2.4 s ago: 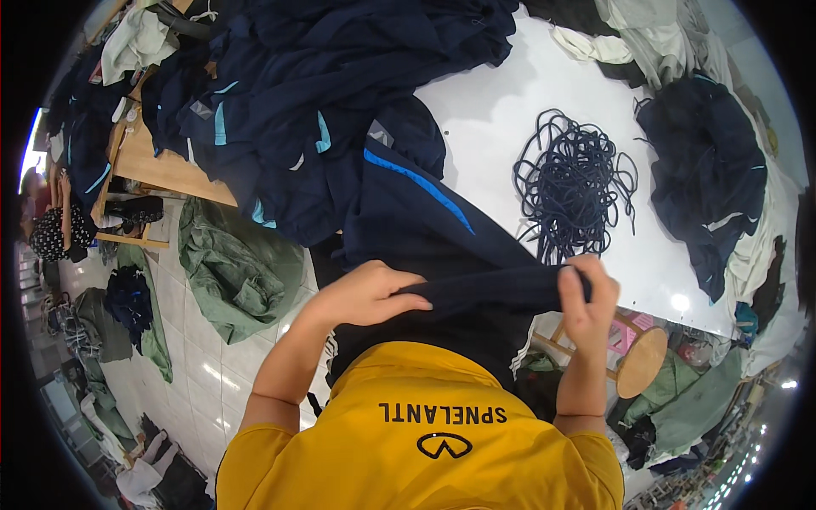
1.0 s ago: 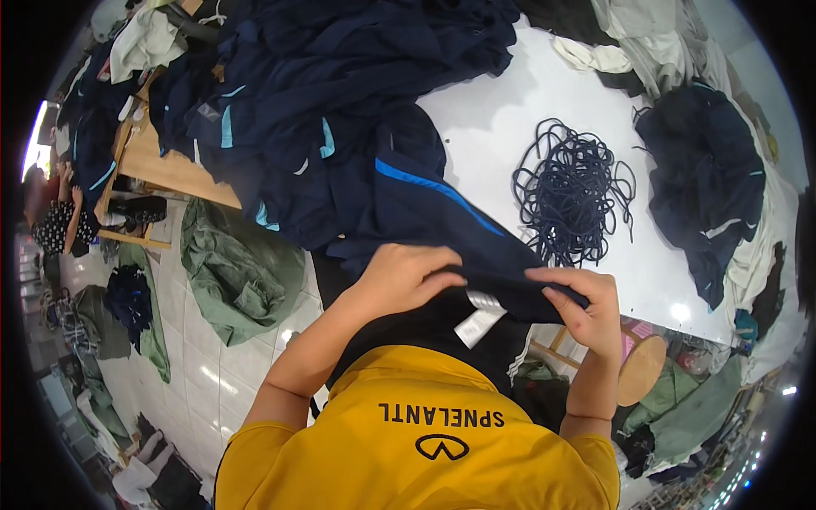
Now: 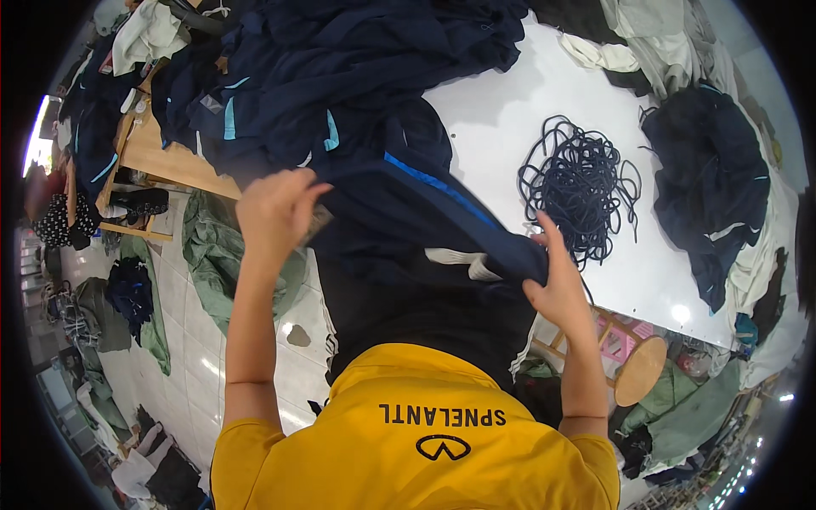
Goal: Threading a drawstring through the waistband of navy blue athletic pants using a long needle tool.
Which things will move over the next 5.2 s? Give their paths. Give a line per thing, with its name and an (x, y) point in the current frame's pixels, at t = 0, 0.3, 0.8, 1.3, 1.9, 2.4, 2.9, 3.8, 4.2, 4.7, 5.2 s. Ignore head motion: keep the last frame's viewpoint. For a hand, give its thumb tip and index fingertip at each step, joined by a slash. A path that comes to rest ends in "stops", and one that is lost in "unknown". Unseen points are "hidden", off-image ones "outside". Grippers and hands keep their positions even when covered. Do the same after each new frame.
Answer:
navy athletic pants with blue stripe: (421, 223) (437, 207) (439, 244) (420, 226) (415, 187) (430, 217) (422, 208) (440, 240) (423, 233) (422, 233) (417, 227)
left hand: (325, 183)/(311, 182) (449, 263)/(455, 257) (466, 326)/(439, 312) (471, 320)/(463, 309) (461, 262)/(455, 244) (468, 291)/(466, 276) (454, 263)/(448, 248) (484, 269)/(487, 250) (452, 295)/(458, 274) (454, 318)/(461, 302) (342, 244)/(346, 231)
right hand: (528, 281)/(539, 213) (496, 297)/(531, 234) (533, 298)/(539, 293) (489, 331)/(498, 235) (481, 289)/(527, 201) (561, 250)/(572, 247) (491, 286)/(504, 240) (569, 285)/(575, 265) (533, 303)/(527, 282) (492, 322)/(494, 304) (499, 301)/(526, 241)

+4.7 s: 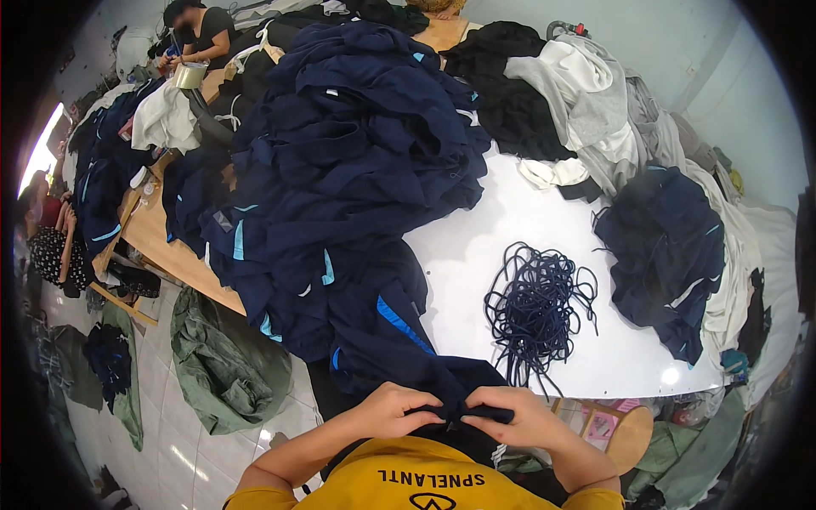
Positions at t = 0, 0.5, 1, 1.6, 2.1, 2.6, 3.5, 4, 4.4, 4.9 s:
navy athletic pants with blue stripe: (408, 357) (403, 352) (407, 355) (402, 358) (409, 339) (446, 364) (429, 368) (417, 368) (431, 355) (445, 341)
left hand: (437, 421)/(442, 409) (343, 365)/(348, 355) (440, 401)/(444, 390) (436, 420)/(425, 414) (313, 298)/(314, 280) (453, 347)/(470, 344) (434, 409)/(415, 411) (448, 444)/(434, 435) (446, 385)/(442, 376) (406, 354)/(418, 350)
right hand: (468, 422)/(469, 408) (475, 407)/(494, 356) (515, 406)/(507, 395) (454, 441)/(441, 385) (509, 372)/(511, 328) (496, 381)/(505, 350) (529, 380)/(526, 382) (472, 429)/(470, 384) (497, 381)/(524, 324) (473, 410)/(516, 383)

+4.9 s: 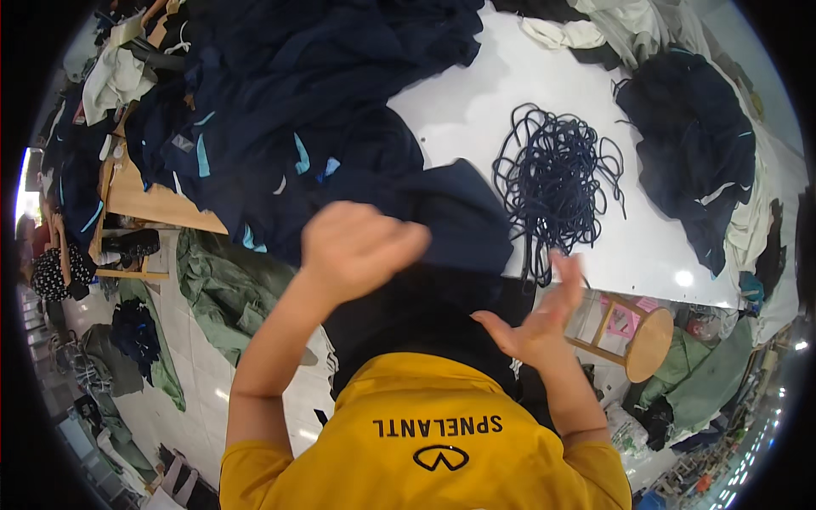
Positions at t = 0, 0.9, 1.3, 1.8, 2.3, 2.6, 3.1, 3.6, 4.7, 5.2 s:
navy athletic pants with blue stripe: (440, 219) (462, 263) (441, 255) (459, 267) (452, 263) (452, 267) (442, 255) (433, 253) (394, 223) (518, 200)
left hand: (392, 242)/(406, 234) (438, 332)/(438, 327) (461, 341)/(460, 332) (433, 252)/(442, 246) (439, 292)/(445, 305) (458, 317)/(457, 323) (466, 319)/(465, 314) (470, 306)/(466, 325) (122, 284)/(164, 278) (96, 307)/(99, 303)
right hand: (485, 306)/(537, 274) (565, 307)/(589, 308) (514, 335)/(515, 293) (542, 304)/(568, 306) (569, 300)/(583, 306) (570, 302)/(580, 311) (531, 299)/(543, 303) (481, 325)/(488, 321) (548, 183)/(551, 122) (633, 167)/(649, 148)

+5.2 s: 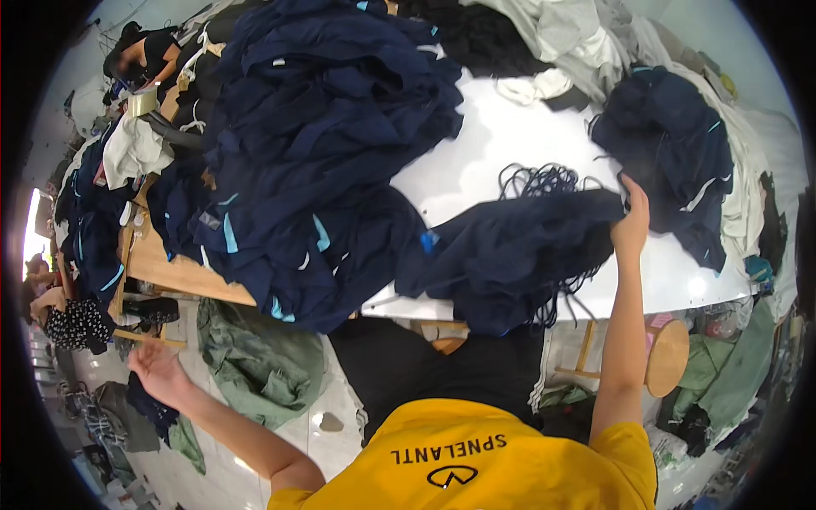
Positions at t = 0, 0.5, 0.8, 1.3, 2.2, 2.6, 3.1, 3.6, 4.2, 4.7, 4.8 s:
navy athletic pants with blue stripe: (516, 252) (454, 291) (458, 290) (457, 293) (454, 270) (354, 288) (402, 327) (521, 99) (662, 153) stops
long metal threading needle: hidden (341, 264) (357, 272) (358, 277) hidden hidden hidden hidden hidden hidden hidden
navy drawstring: hidden hidden hidden hidden hidden hidden hidden hidden (544, 233) (599, 185) (591, 185)
left hand: (130, 358)/(134, 355) (278, 265)/(271, 258) (297, 266)/(295, 265) (293, 267)/(296, 268) (464, 304)/(443, 282) (174, 320)/(168, 296) (354, 363)/(355, 313) (377, 358)/(345, 298) (402, 330)/(390, 278) (369, 320)/(367, 286) (370, 321)/(367, 287)
right hand: (613, 198)/(624, 176) (434, 301)/(417, 282) (444, 287)/(441, 277) (444, 302)/(434, 286) (458, 265)/(454, 205) (524, 249)/(524, 206) (401, 362)/(353, 312) (660, 92)/(676, 71) (535, 243)/(543, 228) (612, 175)/(609, 171) (602, 181)/(599, 174)

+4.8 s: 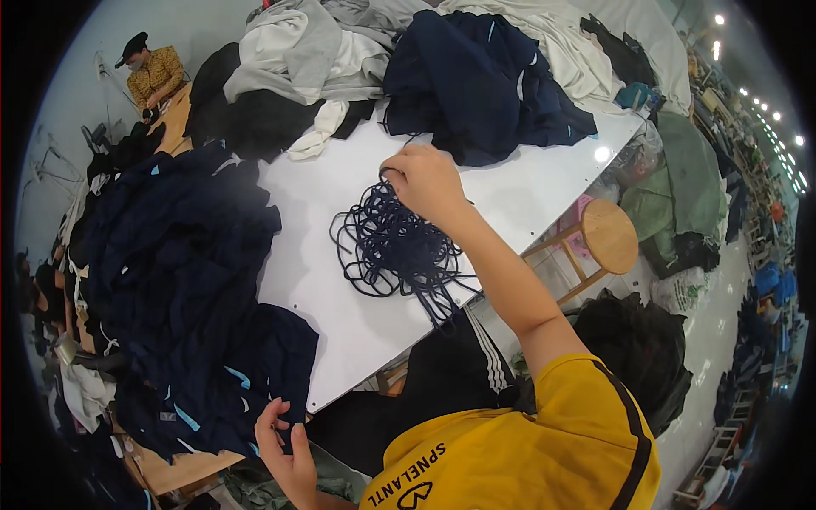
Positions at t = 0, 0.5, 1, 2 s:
navy drawstring: (385, 185) (316, 365) (339, 376) (409, 347)
left hand: (293, 424)/(272, 401) (286, 405)/(301, 405) (181, 458)/(179, 446) (333, 426)/(341, 440)
right hand: (390, 174)/(386, 170) (336, 334)/(313, 326) (427, 287)/(418, 253) (537, 166)/(531, 151)

